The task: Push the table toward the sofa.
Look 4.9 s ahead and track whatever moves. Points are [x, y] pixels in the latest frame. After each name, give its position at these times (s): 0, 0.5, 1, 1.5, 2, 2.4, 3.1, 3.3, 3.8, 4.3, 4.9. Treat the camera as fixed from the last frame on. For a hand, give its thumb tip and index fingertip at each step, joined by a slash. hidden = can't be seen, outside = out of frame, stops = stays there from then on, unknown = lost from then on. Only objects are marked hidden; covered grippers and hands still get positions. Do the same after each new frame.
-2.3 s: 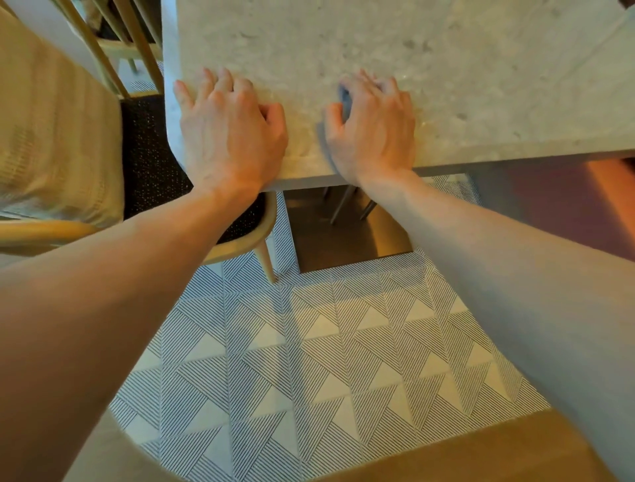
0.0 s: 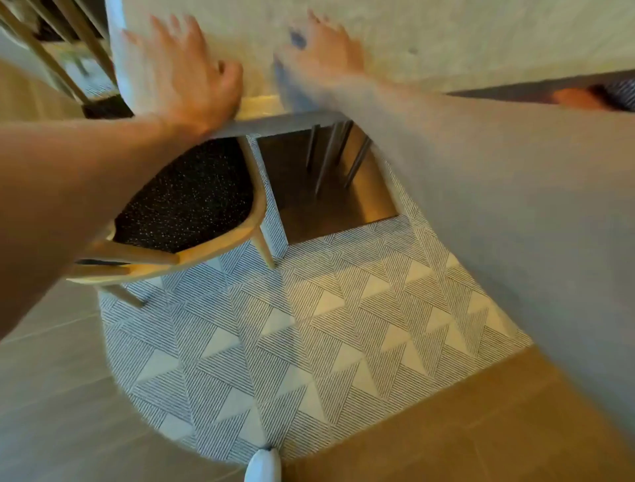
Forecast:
marble-top pedestal table: [387, 30] [366, 19] [366, 19] [366, 19] [366, 19] [366, 19] [366, 19] [373, 30] [378, 18] [384, 19] [401, 25]
left hand: [229, 67]/[190, 53] outside outside outside outside [607, 22]/[628, 4] outside outside outside outside outside
right hand: [285, 36]/[286, 59] outside outside outside outside outside outside outside outside outside outside

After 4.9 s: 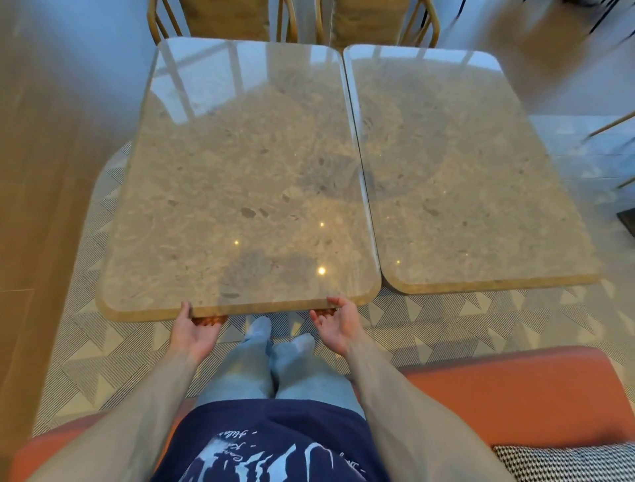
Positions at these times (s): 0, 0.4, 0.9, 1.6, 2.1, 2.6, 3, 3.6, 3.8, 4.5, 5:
marble-top pedestal table: [246, 164] [248, 170] [255, 177] [255, 177] hidden hidden hidden hidden hidden hidden hidden
left hand: [189, 298]/[210, 300] [194, 300]/[214, 306] [343, 160]/[353, 169] outside outside outside outside outside outside outside outside
right hand: [324, 298]/[317, 296] [320, 299]/[314, 297] [414, 216]/[389, 214] outside outside outside outside outside outside outside outside

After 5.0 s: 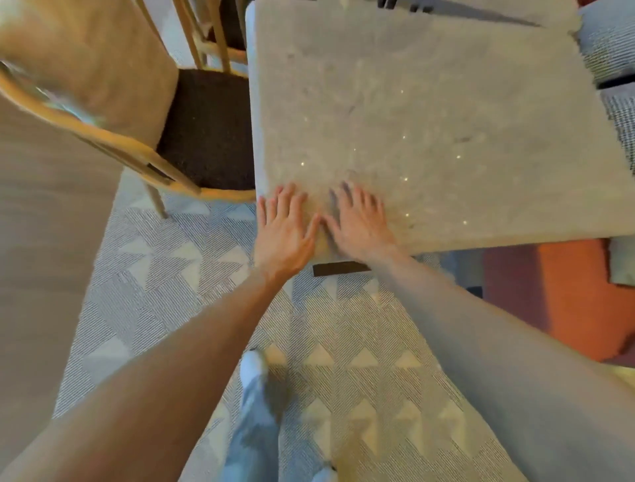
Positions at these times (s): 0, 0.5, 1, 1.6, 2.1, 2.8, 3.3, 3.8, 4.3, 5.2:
marble-top pedestal table: [427, 129] [426, 136] [405, 124] [397, 113] [393, 111] [392, 104] [407, 121] stops
left hand: [315, 214]/[301, 194] [312, 207]/[295, 190] [288, 184]/[277, 171] [266, 157]/[262, 146] [257, 144]/[255, 135] [258, 139]/[249, 132] [535, 89]/[516, 74] outside outside [553, 188]/[563, 184]
right hand: [323, 213]/[337, 187] [328, 217]/[337, 184] [306, 196]/[317, 165] [284, 171]/[301, 139] [275, 158]/[294, 129] [271, 152]/[289, 124] [545, 88]/[521, 103] outside outside [587, 116]/[592, 123]

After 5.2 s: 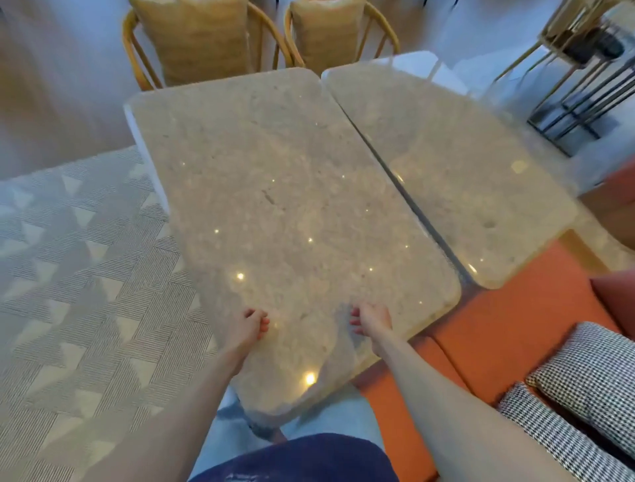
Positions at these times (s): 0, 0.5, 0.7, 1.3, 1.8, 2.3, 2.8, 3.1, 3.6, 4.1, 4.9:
marble-top pedestal table: [293, 219] [293, 219] [293, 219] [287, 210] [292, 221] [297, 226] [303, 234] [303, 233] [311, 224] stops
left hand: [262, 315]/[268, 318] [280, 325]/[279, 331] [314, 343]/[315, 348] [335, 350]/[338, 344] [342, 356]/[346, 351] [345, 363]/[354, 354] [360, 365]/[366, 358] [360, 369]/[367, 361] [346, 356]/[360, 353] [317, 296]/[329, 288] outside
right hand: [358, 309]/[350, 315] [348, 316]/[348, 324] [370, 328]/[371, 339] [407, 312]/[390, 320] [412, 314]/[394, 324] [418, 320]/[402, 328] [430, 323]/[413, 330] [432, 324]/[414, 331] [424, 316]/[426, 331] [359, 264]/[347, 272] [167, 240]/[143, 243]

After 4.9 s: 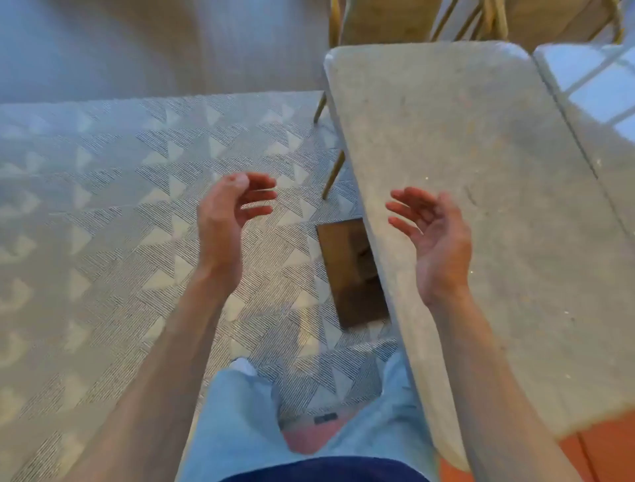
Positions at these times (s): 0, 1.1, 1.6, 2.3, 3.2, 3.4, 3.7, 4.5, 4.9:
left hand: [239, 177]/[265, 179] outside outside outside outside outside outside outside outside
right hand: [432, 194]/[401, 189] outside outside outside outside outside outside outside outside

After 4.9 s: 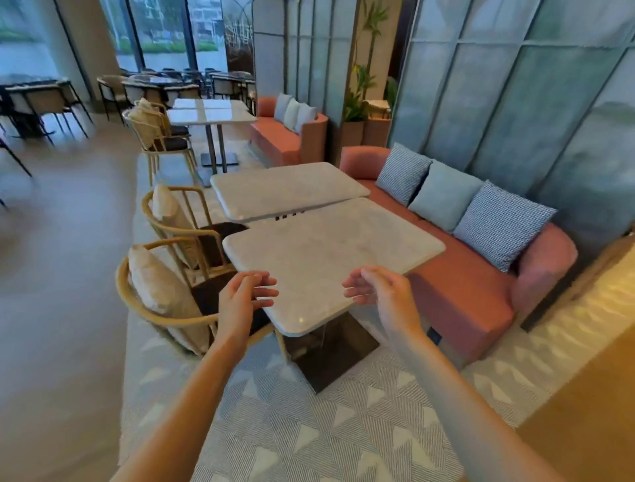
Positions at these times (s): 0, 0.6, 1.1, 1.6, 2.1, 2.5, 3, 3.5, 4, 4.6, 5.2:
marble-top pedestal table: [332, 253] [332, 253] [327, 240] [328, 251] [328, 260] [329, 255] [327, 252] [322, 251] [319, 246] [327, 245] [330, 252]
left hand: [256, 276]/[270, 276] [293, 291]/[286, 290] [307, 301]/[292, 293] [304, 301]/[291, 292] [303, 298]/[291, 295] [303, 297]/[290, 292] [299, 294]/[289, 291] [291, 287]/[284, 288] [283, 282]/[278, 281] [287, 286]/[273, 282] [346, 202]/[348, 204]
right hand: [364, 272]/[349, 279] [321, 289]/[322, 290] [313, 297]/[316, 284] [317, 296]/[316, 284] [319, 292]/[316, 282] [318, 292]/[314, 283] [313, 289]/[312, 282] [306, 284]/[305, 278] [299, 279]/[299, 274] [298, 280]/[300, 272] [365, 206]/[362, 210]

